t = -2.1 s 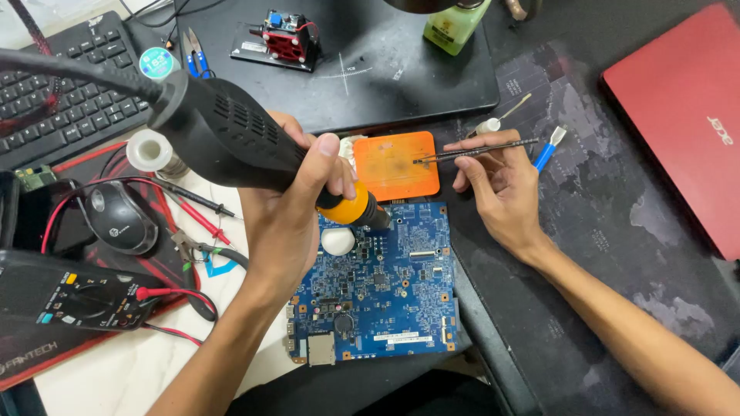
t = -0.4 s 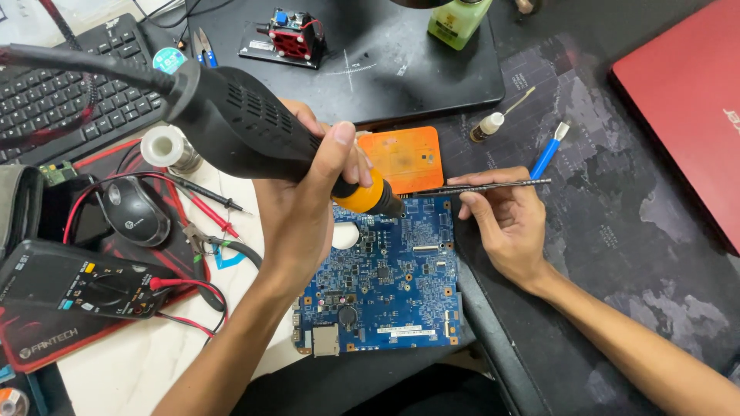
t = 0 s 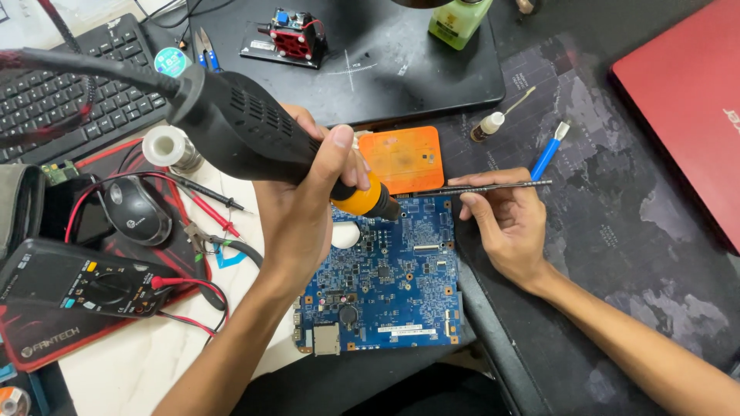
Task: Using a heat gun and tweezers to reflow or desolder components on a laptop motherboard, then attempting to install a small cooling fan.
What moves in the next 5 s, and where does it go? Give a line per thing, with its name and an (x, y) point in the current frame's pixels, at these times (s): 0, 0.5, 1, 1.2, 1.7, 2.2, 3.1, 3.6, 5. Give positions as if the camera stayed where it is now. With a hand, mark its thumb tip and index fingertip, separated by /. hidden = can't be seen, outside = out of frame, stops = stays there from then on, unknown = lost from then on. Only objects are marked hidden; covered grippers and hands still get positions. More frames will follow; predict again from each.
black heat gun with orange collar: (261, 135) (259, 134) (259, 132) (264, 133) (262, 134) (261, 131) (253, 132) (264, 130) (248, 127)
metal tweezers: (483, 187) (483, 187) (484, 187) (483, 187) (482, 189) (481, 188) (479, 191) (478, 190) (452, 199)
right hand: (469, 196)/(479, 180) (469, 196)/(479, 180) (469, 196)/(481, 182) (469, 197)/(480, 182) (469, 197)/(479, 183) (468, 198)/(479, 183) (467, 198)/(476, 183) (466, 198)/(476, 182) (437, 208)/(433, 192)

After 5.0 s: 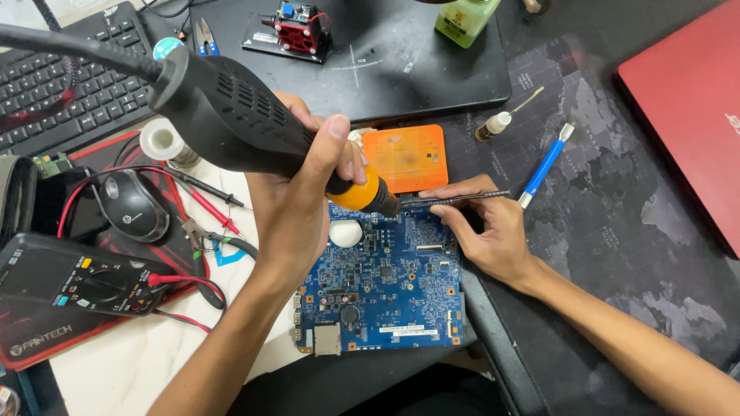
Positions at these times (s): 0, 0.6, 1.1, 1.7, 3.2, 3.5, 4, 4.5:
metal tweezers: (454, 199) (454, 201) (454, 201) (455, 201) (453, 204) (453, 203) (453, 203) (472, 188)
right hand: (439, 208)/(435, 192) (438, 210)/(436, 192) (438, 211)/(436, 194) (440, 210)/(438, 191) (437, 213)/(438, 195) (436, 212)/(437, 195) (436, 213)/(437, 195) (457, 197)/(459, 180)

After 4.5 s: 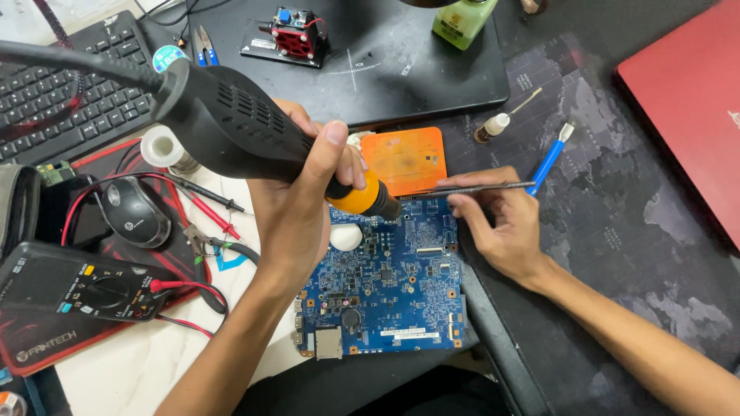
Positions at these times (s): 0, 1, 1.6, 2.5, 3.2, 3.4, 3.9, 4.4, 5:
black heat gun with orange collar: (250, 132) (292, 91) (271, 116) (246, 131) (253, 131) stops
metal tweezers: (472, 188) (497, 144) (497, 152) (465, 202) stops
left hand: (336, 132)/(312, 131) (368, 78)/(342, 72) (351, 104)/(323, 106) (336, 132)/(311, 136) (340, 132)/(314, 129) stops
right hand: (457, 197)/(459, 180) (478, 154)/(488, 139) (481, 161)/(490, 147) (446, 210)/(445, 193) stops

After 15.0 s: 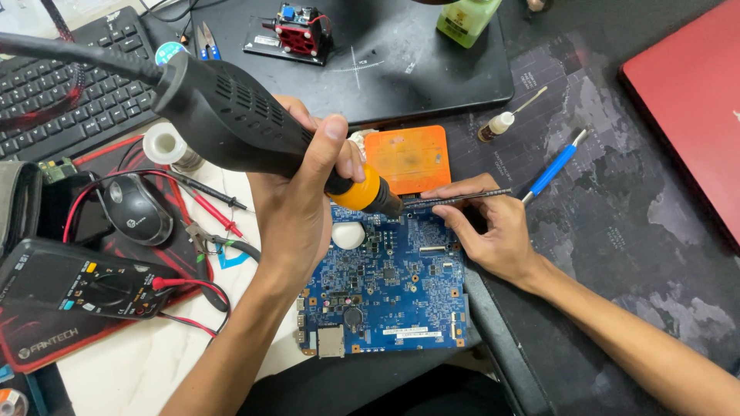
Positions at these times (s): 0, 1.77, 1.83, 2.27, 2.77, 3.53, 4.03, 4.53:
black heat gun with orange collar: (251, 125) hidden outside hidden hidden hidden hidden hidden
metal tweezers: (459, 199) (476, 186) (476, 183) (474, 179) (473, 176) (471, 175) (472, 175) (476, 163)
left hand: (337, 128)/(311, 124) outside outside outside outside outside unknown
right hand: (441, 210)/(441, 190) (451, 191)/(462, 174) (452, 189)/(463, 172) (455, 186)/(466, 167) (455, 185)/(466, 167) (453, 183)/(464, 167) (453, 183)/(464, 166) (457, 174)/(469, 156)

